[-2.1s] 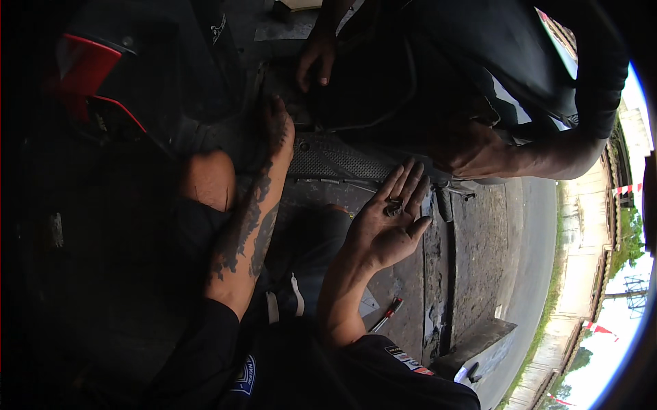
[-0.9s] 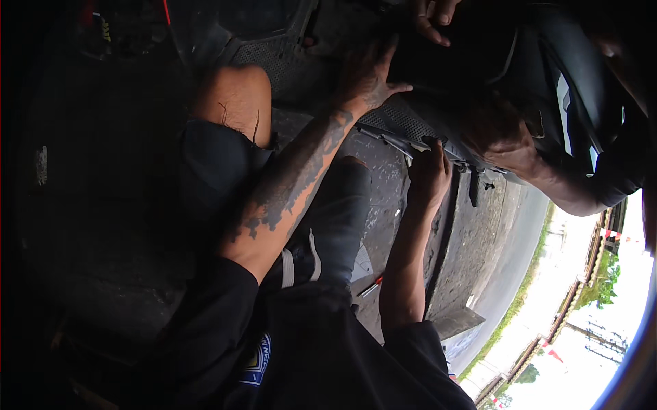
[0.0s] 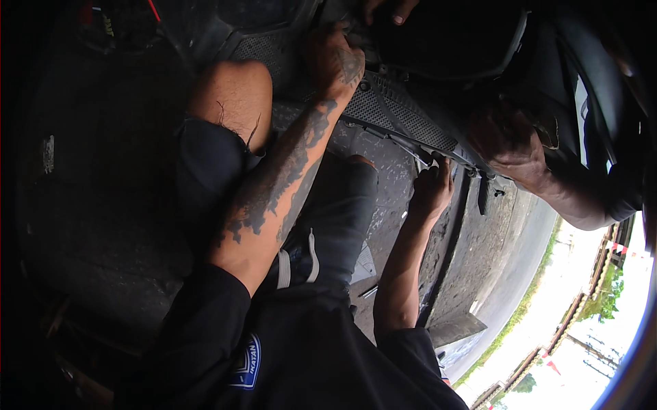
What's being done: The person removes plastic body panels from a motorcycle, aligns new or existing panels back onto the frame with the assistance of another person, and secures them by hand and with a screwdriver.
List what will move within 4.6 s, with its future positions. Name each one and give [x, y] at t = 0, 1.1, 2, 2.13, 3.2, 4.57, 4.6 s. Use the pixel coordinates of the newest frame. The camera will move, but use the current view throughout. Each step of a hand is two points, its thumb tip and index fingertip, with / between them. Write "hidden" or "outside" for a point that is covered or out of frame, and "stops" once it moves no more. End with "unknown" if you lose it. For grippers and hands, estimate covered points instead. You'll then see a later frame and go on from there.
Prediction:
left hand: [348, 49]/[351, 29] [393, 62]/[384, 33] [382, 65]/[383, 9] [366, 54]/[356, 14] [376, 219]/[396, 226] [350, 184]/[343, 209] [350, 184]/[342, 209]
right hand: [447, 159]/[432, 154] [449, 137]/[438, 122] [415, 227]/[408, 218] [399, 250]/[393, 242] [381, 249]/[372, 246] [370, 236]/[350, 230] [371, 236]/[350, 230]

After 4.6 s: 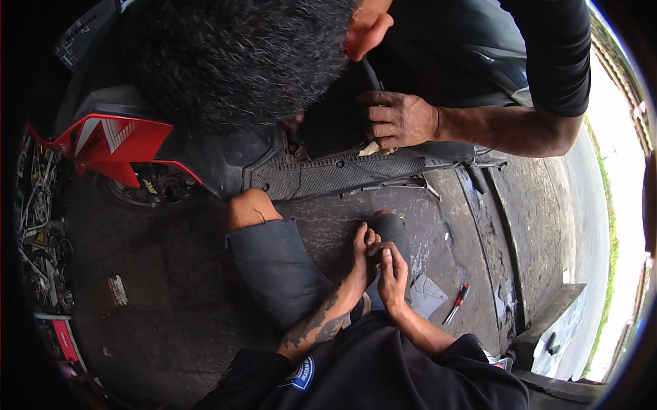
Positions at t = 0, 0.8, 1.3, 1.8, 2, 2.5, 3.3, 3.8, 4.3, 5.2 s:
left hand: [364, 224]/[367, 243] [368, 228]/[371, 247] [369, 228]/[371, 247] [374, 227]/[374, 248] [374, 228]/[373, 248] [373, 227]/[373, 247] [371, 231]/[383, 240] [375, 235]/[387, 241] [376, 239]/[376, 239] [367, 226]/[373, 235]

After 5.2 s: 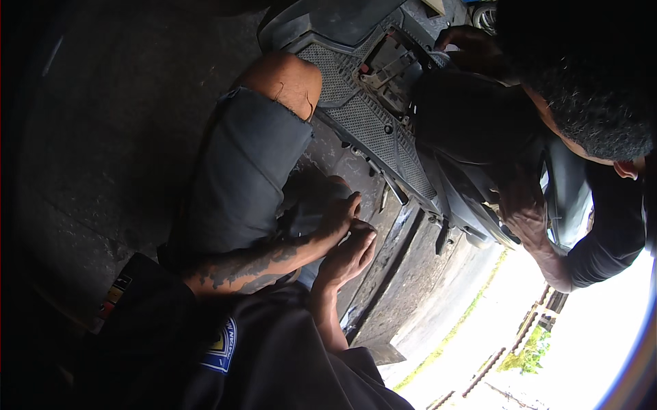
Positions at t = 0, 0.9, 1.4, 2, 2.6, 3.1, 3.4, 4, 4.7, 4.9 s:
left hand: [360, 199]/[356, 211] [348, 210]/[347, 212] [348, 211]/[348, 211] [346, 214]/[348, 208] [346, 216]/[350, 206] [345, 216]/[352, 204] [343, 214]/[352, 201] [346, 214]/[357, 200] [343, 209]/[345, 197] [343, 215]/[346, 199]

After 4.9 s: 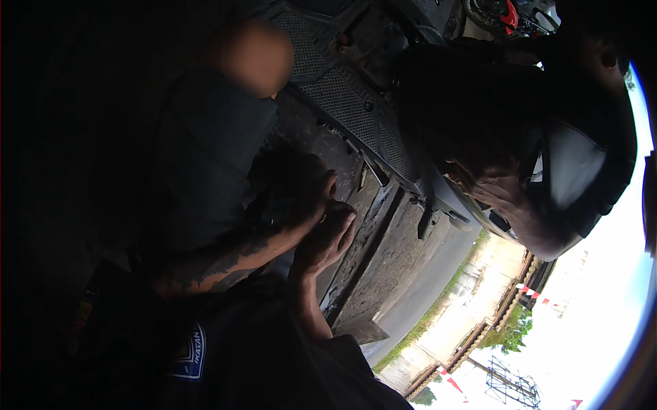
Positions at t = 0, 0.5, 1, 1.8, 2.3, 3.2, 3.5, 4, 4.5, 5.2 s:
black textured floorboard cover panel: hidden hidden hidden hidden [287, 262] [302, 261] [357, 278] [372, 130] [413, 55] [397, 45]
left hand: [317, 200]/[320, 182] [295, 193]/[324, 177] [299, 197]/[315, 178] [316, 199]/[322, 202] [327, 169]/[317, 192] [326, 187]/[329, 199] [348, 172]/[334, 194] [301, 60]/[309, 86] [292, 130]/[308, 151] [302, 157]/[287, 194]
right hand: [351, 216]/[327, 207] [352, 216]/[327, 208] [352, 216]/[327, 207] [347, 215]/[323, 207] [325, 268]/[321, 263] [303, 274]/[312, 272] [359, 297]/[367, 296] [399, 156]/[408, 146] [442, 116]/[445, 105] [316, 226]/[307, 215]

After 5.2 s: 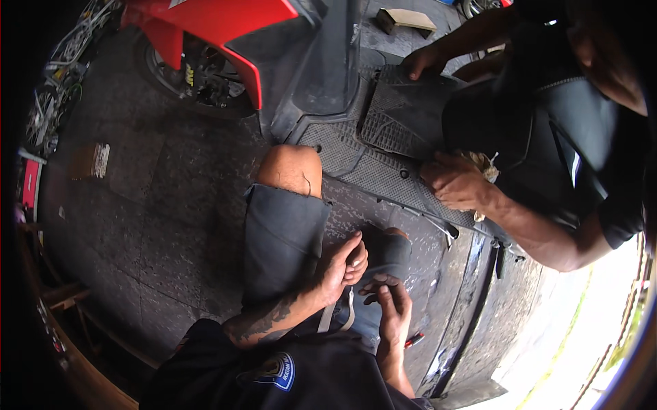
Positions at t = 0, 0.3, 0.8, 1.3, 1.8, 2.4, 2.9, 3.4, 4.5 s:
right hand: [383, 285]/[377, 278] [376, 278]/[367, 271] [376, 277]/[368, 270] [376, 278]/[368, 271] [373, 282]/[365, 274] [370, 283]/[361, 276] [382, 284]/[377, 278] [380, 278]/[384, 270] [415, 218]/[417, 208]

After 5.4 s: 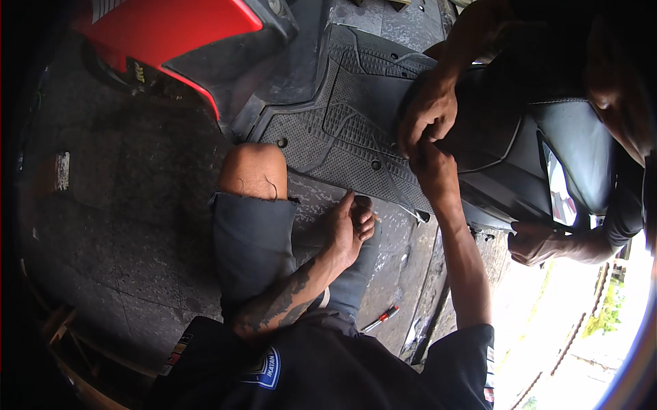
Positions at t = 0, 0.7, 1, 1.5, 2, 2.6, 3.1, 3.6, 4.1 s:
handful of small screws: hidden [372, 228] [367, 228] hidden hidden hidden hidden [367, 218] [366, 212]
left hand: [350, 190]/[366, 207] [360, 191]/[397, 192] [357, 191]/[396, 187] [362, 196]/[364, 221] [364, 195]/[361, 222] [366, 196]/[370, 221] [367, 196]/[372, 220] [350, 186]/[379, 195] [344, 185]/[378, 179]
right hand: [417, 154]/[419, 148] [390, 229]/[389, 219] [381, 232]/[382, 222] [411, 162]/[414, 158] [402, 139]/[402, 133] [398, 144]/[400, 141] [404, 142]/[406, 141] [398, 137]/[403, 137] [382, 201]/[381, 190]

